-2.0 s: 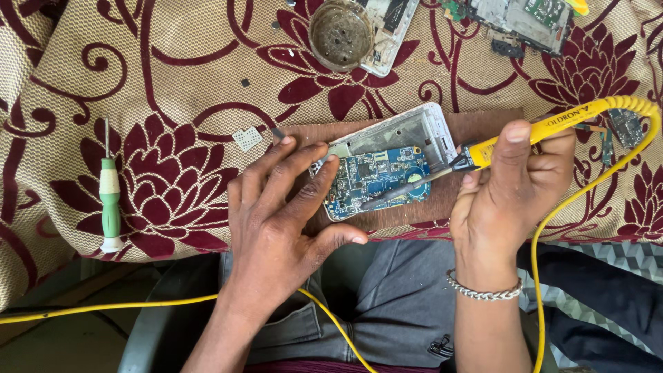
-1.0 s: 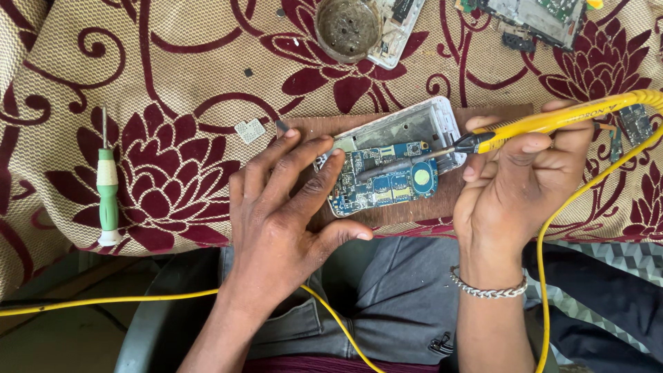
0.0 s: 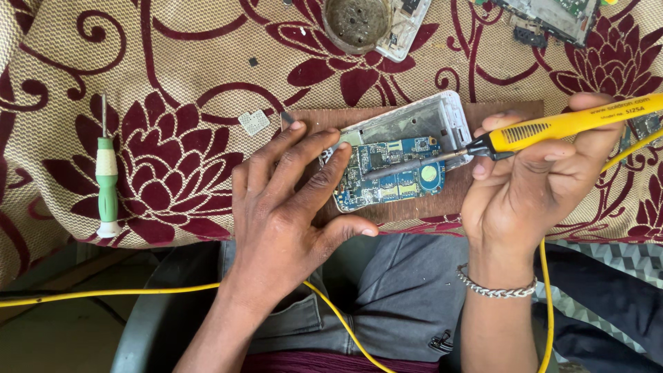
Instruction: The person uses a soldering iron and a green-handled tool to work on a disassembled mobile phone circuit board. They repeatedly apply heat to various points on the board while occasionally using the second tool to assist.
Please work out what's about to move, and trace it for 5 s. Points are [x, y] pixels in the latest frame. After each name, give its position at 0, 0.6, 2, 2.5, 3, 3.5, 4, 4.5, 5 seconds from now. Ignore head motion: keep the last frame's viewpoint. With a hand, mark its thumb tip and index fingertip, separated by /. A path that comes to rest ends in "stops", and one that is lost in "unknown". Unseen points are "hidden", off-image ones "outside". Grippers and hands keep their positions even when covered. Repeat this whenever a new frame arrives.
yellow soldering iron: [526, 135] [528, 137] [531, 143] [528, 145] [527, 149] [540, 150] [531, 150] stops
right hand: [556, 155]/[566, 118] [554, 151]/[572, 116] [542, 161]/[561, 144] [542, 161]/[551, 153] [534, 168]/[533, 166] [555, 163]/[583, 127] [541, 168]/[549, 154] [545, 164]/[564, 145] [549, 164]/[567, 143]

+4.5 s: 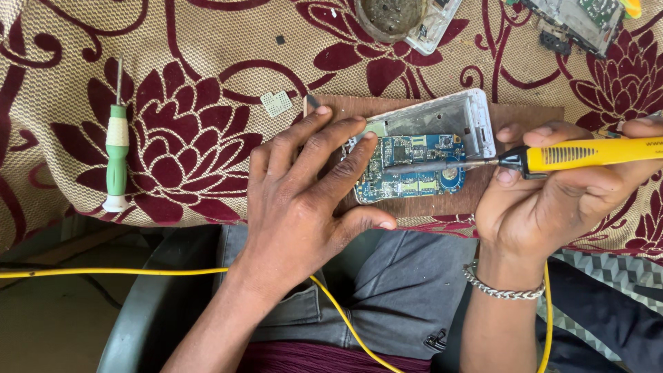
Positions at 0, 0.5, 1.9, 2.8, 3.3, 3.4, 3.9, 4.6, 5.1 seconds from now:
right hand: [578, 170]/[595, 153] [581, 170]/[598, 151] [580, 170]/[604, 147] [580, 170]/[609, 144] [581, 173]/[613, 145] [580, 172]/[612, 144] [582, 171]/[616, 141] stops

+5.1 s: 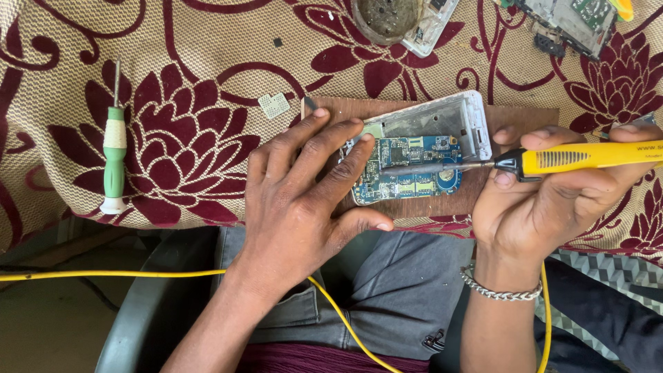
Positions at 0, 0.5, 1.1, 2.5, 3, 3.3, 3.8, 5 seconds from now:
yellow soldering iron: [558, 159] [565, 158] [567, 164] [563, 183] [554, 179] [554, 182] [549, 181] [557, 177]
green-handled screwdriver: [115, 138] [115, 138] [115, 138] [301, 26] [309, 35] [301, 68] [319, 96] [352, 113]
left hand: [390, 235]/[369, 148] [390, 232]/[370, 149] [389, 234]/[332, 143] outside/[241, 18] outside/[253, 17] outside/[256, 26] outside/[280, 64] [321, 33]/[295, 90]
right hand: [575, 175]/[611, 142] [579, 175]/[610, 141] [587, 176]/[613, 149] [571, 202]/[604, 163] [564, 194]/[595, 161] [563, 197]/[594, 164] [561, 192]/[584, 163] [558, 194]/[584, 168]

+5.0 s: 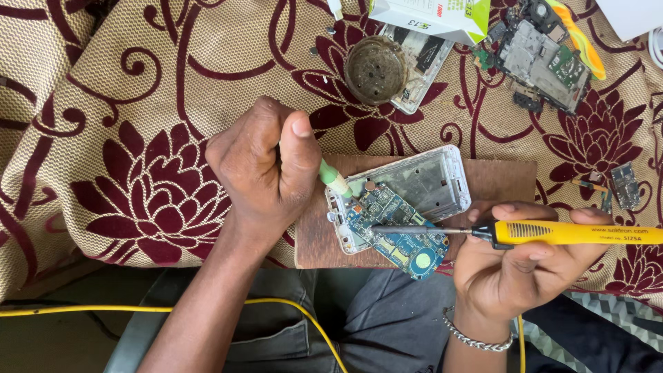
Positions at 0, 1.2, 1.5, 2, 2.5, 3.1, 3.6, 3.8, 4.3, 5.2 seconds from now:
yellow soldering iron: [531, 232] [545, 238] [548, 235] [541, 234] [537, 232] [562, 233] [563, 238] [598, 211] [546, 193] [535, 183]
green-handled screwdriver: [333, 178] [328, 173] [324, 171] [321, 167] [322, 166] [323, 165] [324, 169] [333, 171] [326, 169] [328, 175]
blue phone circuit board: [396, 228] [399, 220] [397, 218] [397, 218] [397, 218] [400, 215] [410, 211] [419, 202] [402, 203] [402, 203]
left hand: [304, 114]/[284, 155] [289, 109]/[274, 161] [283, 104]/[268, 159] [282, 96]/[271, 150] [285, 93]/[273, 145] [280, 96]/[262, 158] [280, 98]/[260, 158] [283, 103]/[260, 163] [276, 106]/[254, 164] [284, 103]/[259, 164]
right hand: [531, 251]/[559, 224] [541, 263]/[538, 256] [542, 257]/[534, 256] [539, 262]/[554, 237] [534, 256]/[544, 244] [579, 254]/[598, 226] [591, 268]/[606, 241] [627, 233]/[640, 209] [592, 202]/[573, 176] [580, 189]/[555, 173]

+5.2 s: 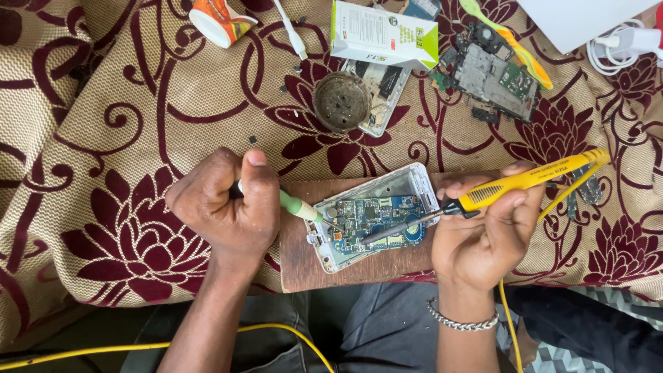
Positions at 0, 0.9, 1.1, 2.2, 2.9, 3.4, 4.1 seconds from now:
green-handled screwdriver: [301, 208] [298, 211] [297, 211] [298, 211] [312, 218] [324, 220] [322, 218]
left hand: [254, 150]/[237, 206] [251, 153]/[240, 204] [252, 151]/[238, 203] [254, 152]/[240, 205] [296, 182]/[266, 205] [325, 204]/[274, 203] [312, 173]/[283, 195]
right hand: [526, 194]/[505, 181] [525, 194]/[504, 184] [524, 192]/[503, 183] [528, 200]/[507, 188] [528, 200]/[510, 186] [530, 202]/[509, 187] [534, 206]/[509, 191]

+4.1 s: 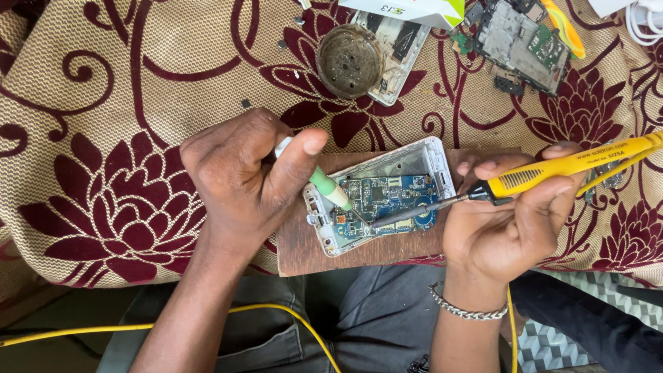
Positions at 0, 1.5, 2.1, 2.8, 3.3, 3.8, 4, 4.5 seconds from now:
yellow soldering iron: [522, 179] [520, 179] [523, 178] [523, 181] [522, 181] [536, 169] [542, 157] [537, 168]
green-handled screwdriver: [333, 191] [322, 192] [320, 193] [321, 197] [329, 209] [339, 225] [329, 211] [341, 204]
left hand: [325, 138]/[288, 164] [284, 118]/[260, 171] [276, 120]/[258, 176] [281, 125]/[263, 179] [270, 130]/[255, 182] [268, 147]/[263, 204] [265, 150]/[261, 200] [291, 134]/[275, 189]
right hand: [566, 186]/[539, 169] [568, 184]/[539, 166] [571, 187]/[541, 167] [570, 187]/[539, 169] [571, 185]/[545, 166] [582, 158]/[559, 130] [585, 158]/[561, 132] [574, 170]/[554, 143]

